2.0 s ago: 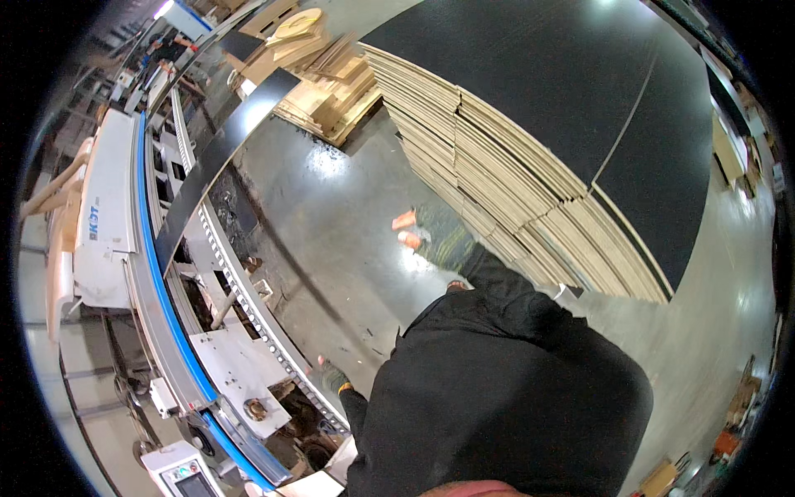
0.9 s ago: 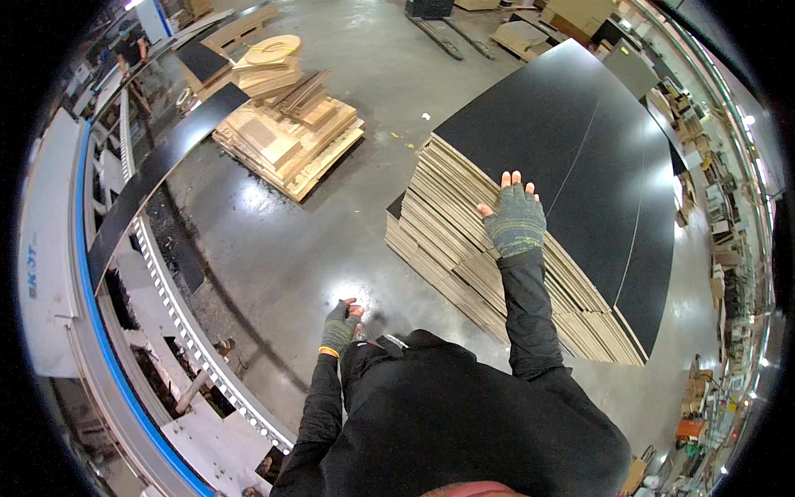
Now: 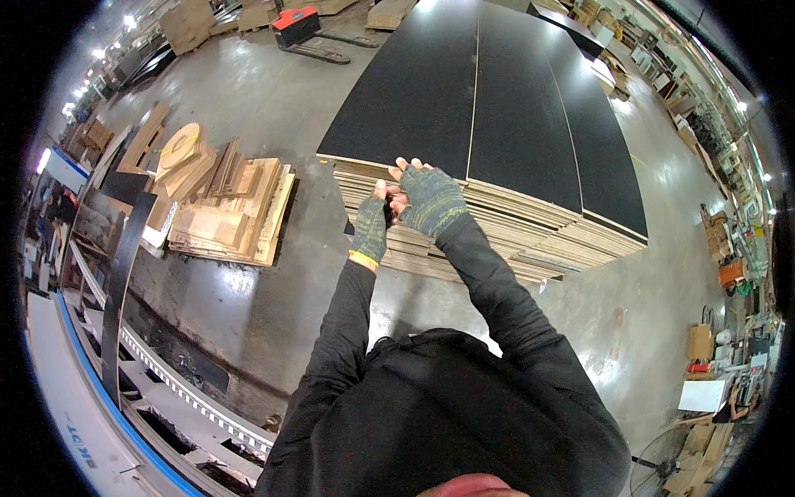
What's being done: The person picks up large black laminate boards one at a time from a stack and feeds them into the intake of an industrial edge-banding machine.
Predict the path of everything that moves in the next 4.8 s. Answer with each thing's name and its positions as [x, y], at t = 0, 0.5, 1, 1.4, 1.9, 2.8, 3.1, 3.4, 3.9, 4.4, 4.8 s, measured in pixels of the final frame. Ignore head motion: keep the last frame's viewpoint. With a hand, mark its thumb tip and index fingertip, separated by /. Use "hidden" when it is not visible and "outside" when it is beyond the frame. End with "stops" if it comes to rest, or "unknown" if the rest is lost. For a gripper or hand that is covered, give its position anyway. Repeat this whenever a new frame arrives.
long black laminate board: [416, 84] [404, 91] [402, 94] [405, 87] [396, 105] [362, 254] [362, 356] [370, 441] [406, 459] stops
left hand: [379, 183]/[398, 190] [394, 164]/[406, 181] [404, 161]/[406, 176] [404, 160]/[407, 171] [363, 256]/[371, 260] [439, 470]/[414, 438] outside outside outside outside outside
right hand: [395, 205]/[396, 167] [465, 199]/[464, 171] [462, 191]/[461, 169] [464, 191]/[467, 166] [461, 245]/[457, 238] [424, 337]/[418, 345] [443, 342]/[416, 363] [440, 329]/[413, 323] [464, 423]/[445, 418] [462, 412]/[450, 409] [467, 409]/[462, 398]

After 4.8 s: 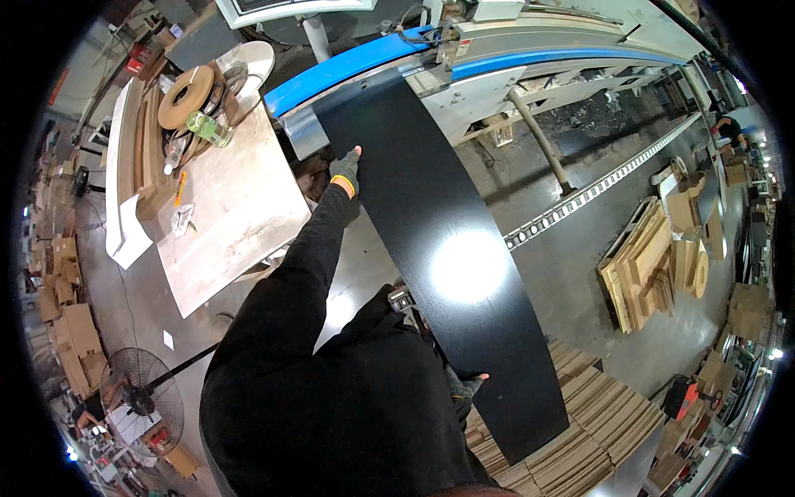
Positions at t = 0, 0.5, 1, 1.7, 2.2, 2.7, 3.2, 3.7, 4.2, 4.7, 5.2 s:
long black laminate board: [457, 255] [456, 245] [496, 229] [566, 246] [689, 180] stops
long black laminate board: hidden hidden hidden [637, 474] [637, 474] [641, 464] [646, 457] [648, 455] [647, 462] [661, 412] [630, 346]
left hand: [356, 145]/[350, 153] [368, 141]/[354, 147] [409, 120]/[391, 128] [468, 106]/[464, 117] [490, 251]/[486, 227] [491, 246]/[483, 230] [585, 288]/[582, 275] [642, 415]/[627, 415] [638, 430]/[633, 428] [647, 331]/[633, 328] [524, 226]/[528, 224]
right hand: [494, 374]/[477, 361] [497, 371]/[476, 359] [535, 352]/[522, 341] [548, 294]/[540, 294] [572, 384]/[578, 389] [633, 446]/[642, 450] [645, 423]/[651, 423] [594, 424]/[594, 418] [600, 431]/[596, 425] [612, 452]/[621, 432] [622, 427]/[614, 414]

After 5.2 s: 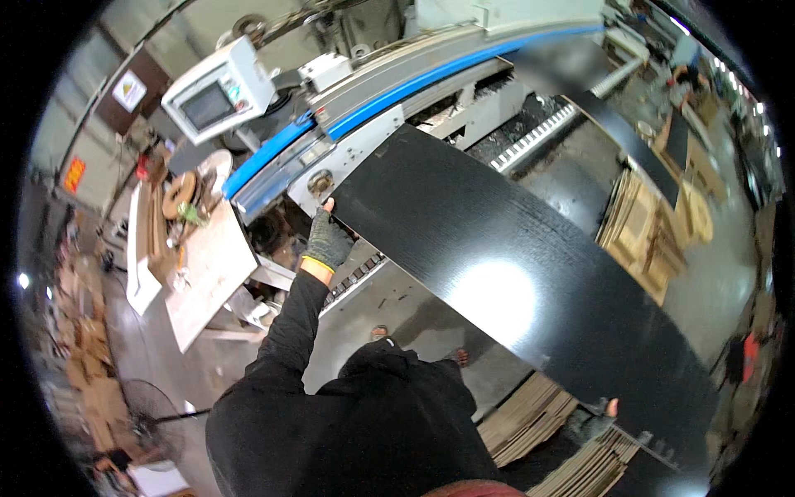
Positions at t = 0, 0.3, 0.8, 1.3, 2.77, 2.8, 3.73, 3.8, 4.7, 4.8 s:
long black laminate board: [522, 280] [450, 273] [410, 262] [383, 264] [401, 258] [405, 258] [479, 229] [561, 182] stops
left hand: [332, 203]/[346, 204] [320, 226]/[339, 227] [290, 213]/[298, 216] [299, 203]/[302, 209] [306, 182]/[305, 194] [308, 181]/[307, 193] [375, 193]/[366, 195] [382, 222]/[370, 217] [387, 270]/[374, 265] [387, 269]/[373, 263]
right hand: [615, 404]/[601, 393] [525, 381]/[518, 368] [415, 326]/[418, 314] [390, 328]/[393, 320] [482, 391]/[474, 384] [484, 390]/[476, 383] [489, 289]/[483, 294] [476, 279]/[472, 285] [475, 355]/[494, 352] [507, 369]/[528, 369]

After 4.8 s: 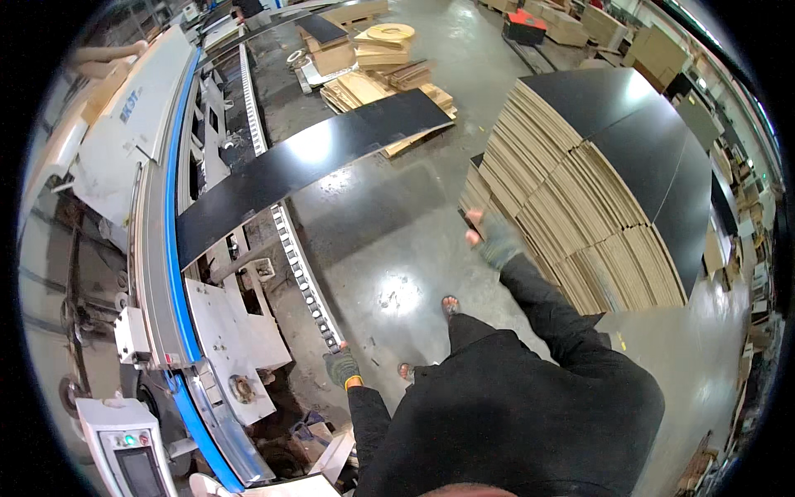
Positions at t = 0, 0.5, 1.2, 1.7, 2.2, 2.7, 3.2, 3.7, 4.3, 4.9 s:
long black laminate board: [586, 97] [586, 97] [580, 87] [581, 82] [581, 88] [564, 82] [539, 78] [492, 86] [446, 176] [321, 409]
left hand: [343, 344]/[334, 357] [336, 336]/[315, 349] [507, 136]/[511, 145] [510, 96]/[524, 96] [506, 72]/[502, 80] [450, 85]/[444, 87] [399, 235]/[393, 223] [407, 188]/[408, 185] [299, 389]/[297, 371] [268, 439]/[271, 427]
right hand: [470, 236]/[475, 217] [542, 126]/[563, 110] [523, 96]/[533, 89] [512, 86]/[522, 84] [511, 97]/[509, 96] [536, 143]/[516, 146] [475, 151]/[473, 163] [536, 141]/[511, 156] [557, 143]/[532, 150] [497, 268]/[473, 260]

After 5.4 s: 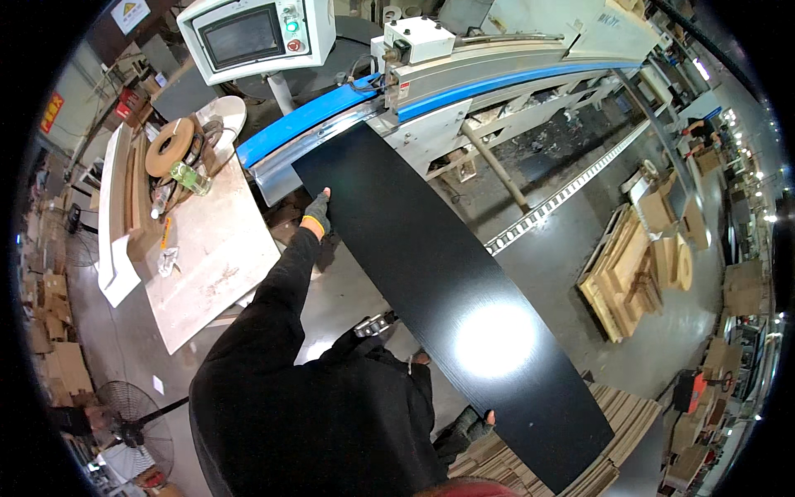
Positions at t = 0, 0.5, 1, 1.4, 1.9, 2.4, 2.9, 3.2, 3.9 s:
long black laminate board: [460, 298] [430, 281] [444, 266] [471, 262] [513, 254] [649, 155] stops
left hand: [326, 188]/[331, 193] [322, 183]/[317, 196] [335, 175]/[324, 191] [372, 160]/[360, 176] [403, 145]/[394, 149] [422, 279]/[411, 277] [432, 276]/[416, 276] [438, 276]/[422, 270] [614, 394]/[607, 391]
right hand: [503, 416]/[496, 396] [485, 406]/[471, 389] [505, 400]/[489, 385] [525, 381]/[511, 364] [538, 335]/[530, 324] [477, 379]/[489, 379] [566, 423]/[587, 426] [607, 433]/[626, 445] [624, 422]/[637, 436]

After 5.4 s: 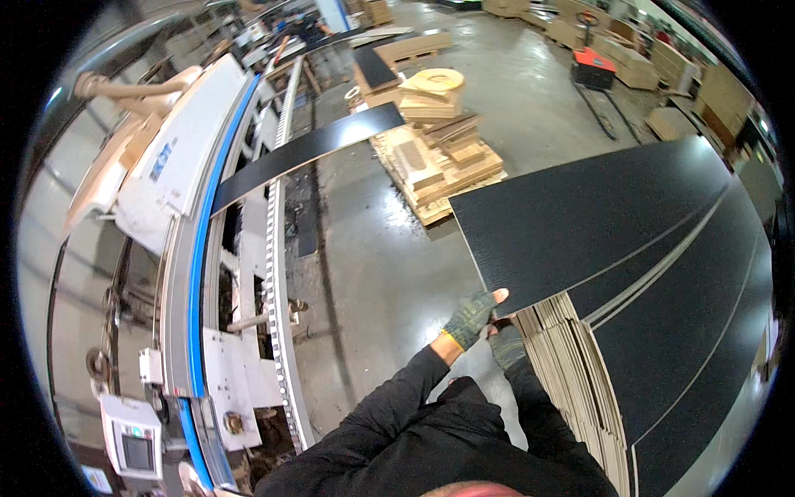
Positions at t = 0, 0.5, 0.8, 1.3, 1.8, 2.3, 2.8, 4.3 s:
long black laminate board: [596, 211] [478, 270] [399, 331] [304, 410] [306, 434] [292, 437] [298, 434] [290, 369]
left hand: [500, 295]/[498, 303] [295, 370]/[295, 376] [250, 433]/[254, 423] [254, 471]/[264, 455] [256, 482]/[263, 473] [237, 464]/[244, 459] [238, 455]/[244, 454] [219, 399]/[231, 400]
right hand: [485, 330]/[491, 324] [551, 332]/[523, 321] [533, 328]/[512, 311] [414, 407]/[412, 391] [447, 385]/[438, 372] [405, 450]/[406, 431] [422, 437]/[419, 426] [391, 356]/[389, 361]

